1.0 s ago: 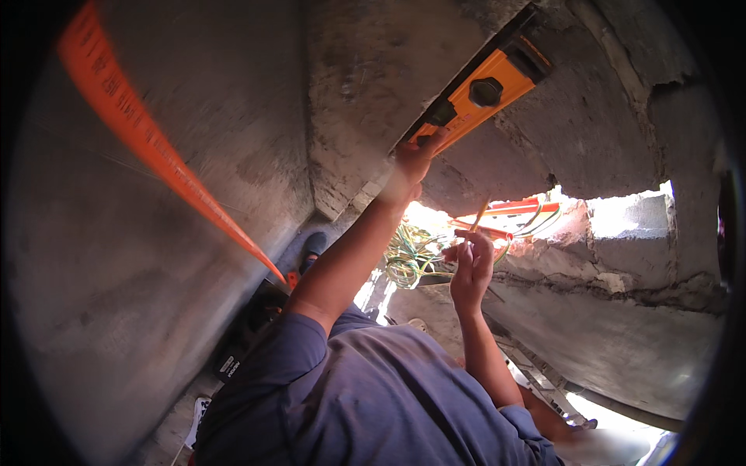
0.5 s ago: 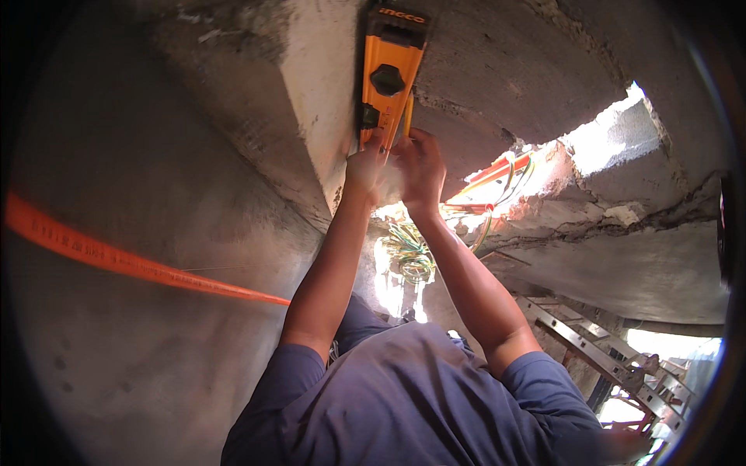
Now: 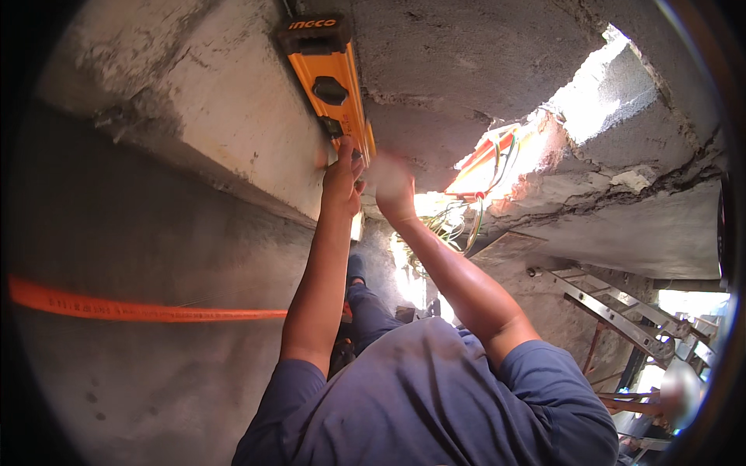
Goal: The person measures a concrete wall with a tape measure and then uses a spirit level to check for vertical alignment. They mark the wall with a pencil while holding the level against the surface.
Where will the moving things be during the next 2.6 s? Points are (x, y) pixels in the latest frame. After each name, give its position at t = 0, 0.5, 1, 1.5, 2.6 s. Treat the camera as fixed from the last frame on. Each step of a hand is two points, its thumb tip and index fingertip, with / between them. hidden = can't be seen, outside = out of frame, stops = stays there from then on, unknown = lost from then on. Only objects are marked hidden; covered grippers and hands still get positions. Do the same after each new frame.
orange spirit level: (343, 126) (336, 130) (333, 131) (333, 127) (389, 285)
yellow pencil: (372, 147) (377, 185) (379, 187) (388, 213) (546, 298)
left hand: (341, 138)/(354, 155) (339, 139)/(349, 159) (336, 140)/(348, 157) (337, 139)/(341, 156) (413, 305)/(385, 278)
right hand: (379, 165)/(376, 161) (377, 189)/(376, 188) (384, 191)/(383, 190) (392, 221)/(395, 224) (537, 302)/(535, 303)

